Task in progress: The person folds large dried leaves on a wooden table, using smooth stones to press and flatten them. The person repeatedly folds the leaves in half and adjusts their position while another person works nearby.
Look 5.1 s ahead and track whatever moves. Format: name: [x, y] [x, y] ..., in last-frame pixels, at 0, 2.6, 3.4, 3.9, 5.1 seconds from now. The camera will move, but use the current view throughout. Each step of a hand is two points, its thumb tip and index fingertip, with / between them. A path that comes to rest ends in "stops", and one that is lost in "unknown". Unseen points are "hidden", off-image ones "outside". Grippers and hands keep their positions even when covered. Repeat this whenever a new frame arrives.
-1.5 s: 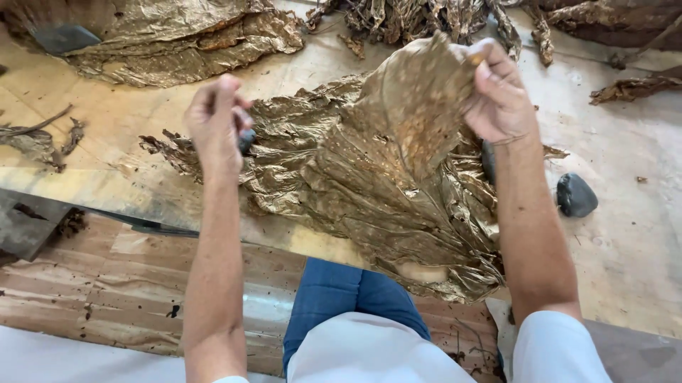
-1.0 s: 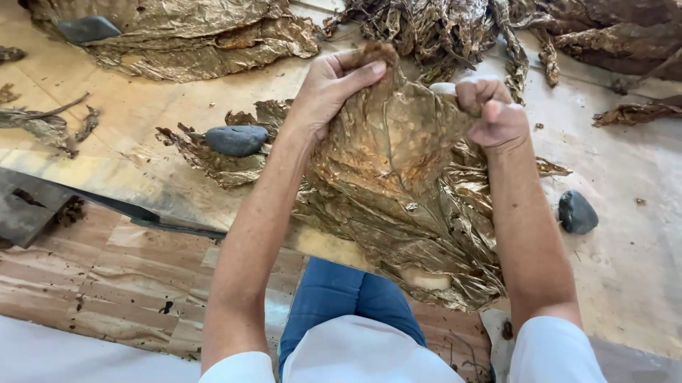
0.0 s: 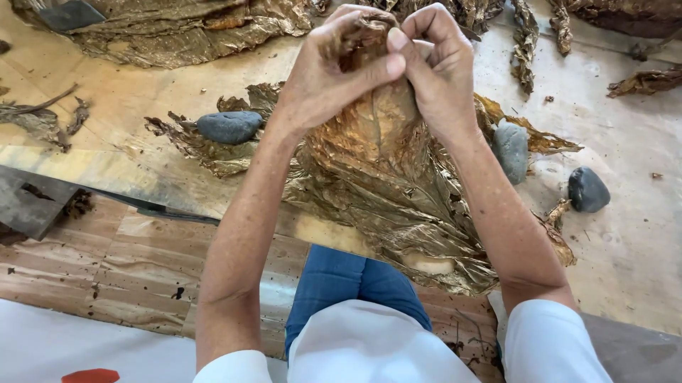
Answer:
large dried golden-brown leaf: [384, 154] [368, 164] [352, 160] [360, 164] [337, 113]
left hand: [397, 68]/[395, 37] [338, 59]/[339, 63] [250, 64]/[261, 78] [237, 75]/[243, 95] [256, 41]/[262, 58]
right hand: [392, 40]/[402, 39] [374, 95]/[362, 83] [395, 89]/[404, 74] [450, 85]/[471, 70] [391, 127]/[386, 116]

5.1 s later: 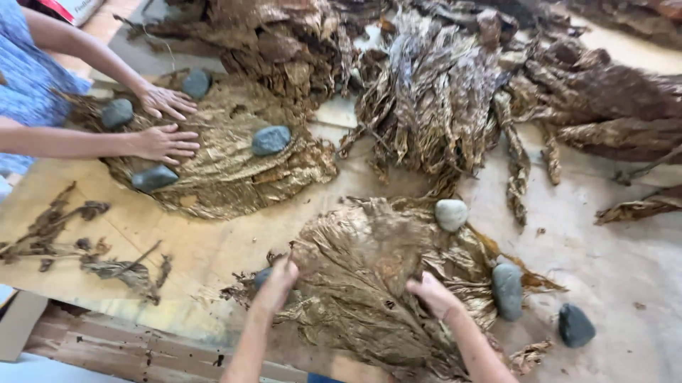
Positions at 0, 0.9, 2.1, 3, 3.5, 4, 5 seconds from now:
large dried golden-brown leaf: [362, 282] [408, 296] [438, 274] [454, 285] [436, 259] [433, 265] [427, 276]
left hand: [305, 262]/[306, 254] [302, 270]/[300, 266] [370, 236]/[370, 238] [336, 264]/[333, 252] [308, 293]/[304, 272] [281, 335]/[290, 309] [509, 281]/[497, 273]
right hand: [405, 276]/[401, 259] [516, 259]/[516, 261] [509, 265]/[512, 287] [642, 248]/[626, 252] [591, 189]/[607, 220] unknown

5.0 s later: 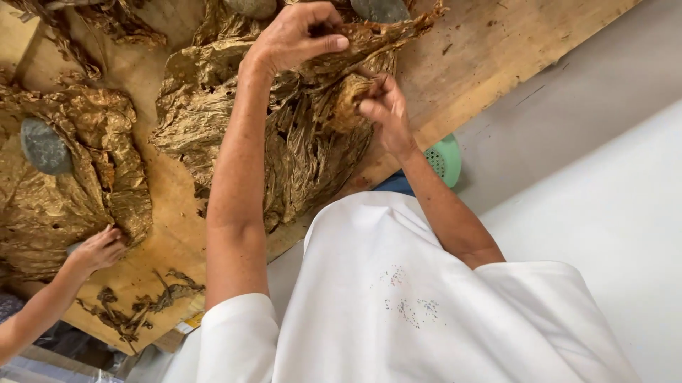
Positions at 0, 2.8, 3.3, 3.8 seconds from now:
large dried golden-brown leaf: [288, 122] [295, 90] [283, 119] [278, 119]
right hand: [359, 101]/[368, 93] outside [284, 63]/[289, 58] [279, 117]/[265, 95]

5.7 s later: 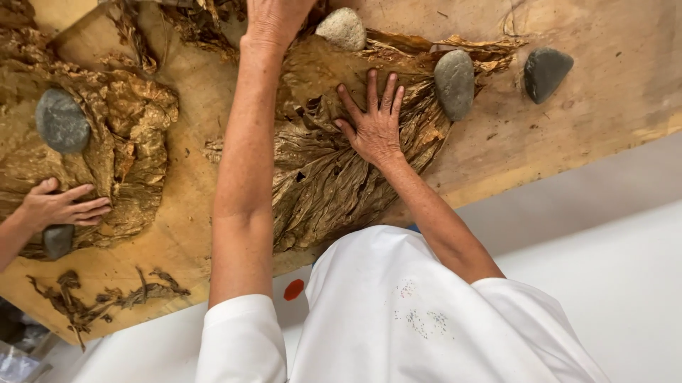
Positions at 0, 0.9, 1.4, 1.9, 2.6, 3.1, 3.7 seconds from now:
left hand: [355, 13]/[351, 13] [405, 61]/[384, 45] unknown
right hand: [333, 121]/[340, 86] [336, 120]/[342, 86] [335, 118]/[343, 85] [338, 118]/[345, 83] [299, 153]/[313, 101] [300, 151]/[313, 103] [279, 170]/[268, 127]

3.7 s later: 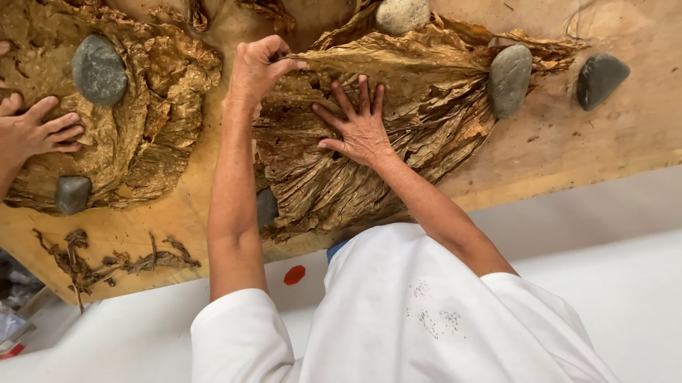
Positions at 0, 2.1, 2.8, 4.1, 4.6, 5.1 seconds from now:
large dried golden-brown leaf: [362, 128] [369, 136] [355, 165] [354, 182] [343, 154] [333, 173]
pale round stone: [403, 13] [332, 56] hidden [323, 95] hidden hidden
left hand: [304, 63]/[287, 60] [352, 65]/[311, 38] [362, 215]/[358, 214] [212, 268]/[218, 234] [224, 213]/[220, 216] [213, 223]/[209, 221]
right hand: [315, 149]/[311, 103] [422, 29]/[447, 4] [395, 203]/[399, 203] [398, 212]/[394, 200] [385, 204]/[387, 188] [411, 214]/[404, 214]

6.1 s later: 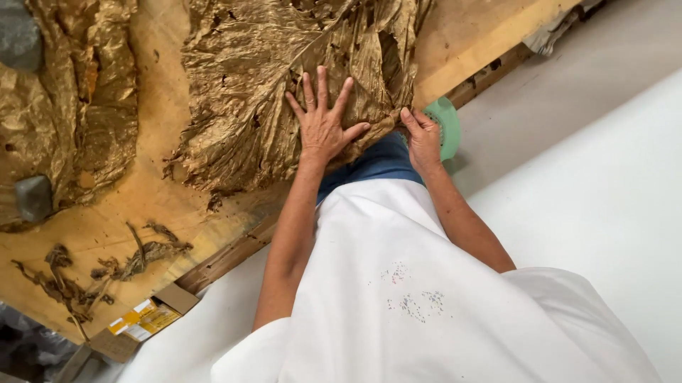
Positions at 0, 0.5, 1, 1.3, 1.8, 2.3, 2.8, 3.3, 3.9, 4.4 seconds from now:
large dried golden-brown leaf: [298, 80] [305, 72] [306, 72] [299, 81] [298, 84] [296, 93] [293, 94] [302, 94] [314, 73] [306, 64]
left hand: [375, 126]/[351, 78] [371, 126]/[351, 79] [372, 127]/[350, 82] [372, 139]/[352, 94] [377, 123]/[374, 92] [386, 142]/[372, 94] [378, 153]/[368, 98] [377, 158]/[364, 103] [223, 82]/[192, 83] [185, 54]/[178, 67]
right hand: [403, 112]/[404, 123] [451, 36]/[406, 37] [463, 34]/[458, 50] [426, 55]/[426, 63] [402, 111]/[416, 100] [411, 120]/[419, 113] [395, 143]/[394, 143] [392, 111]/[402, 103] [278, 138]/[261, 108] [266, 127]/[259, 104]

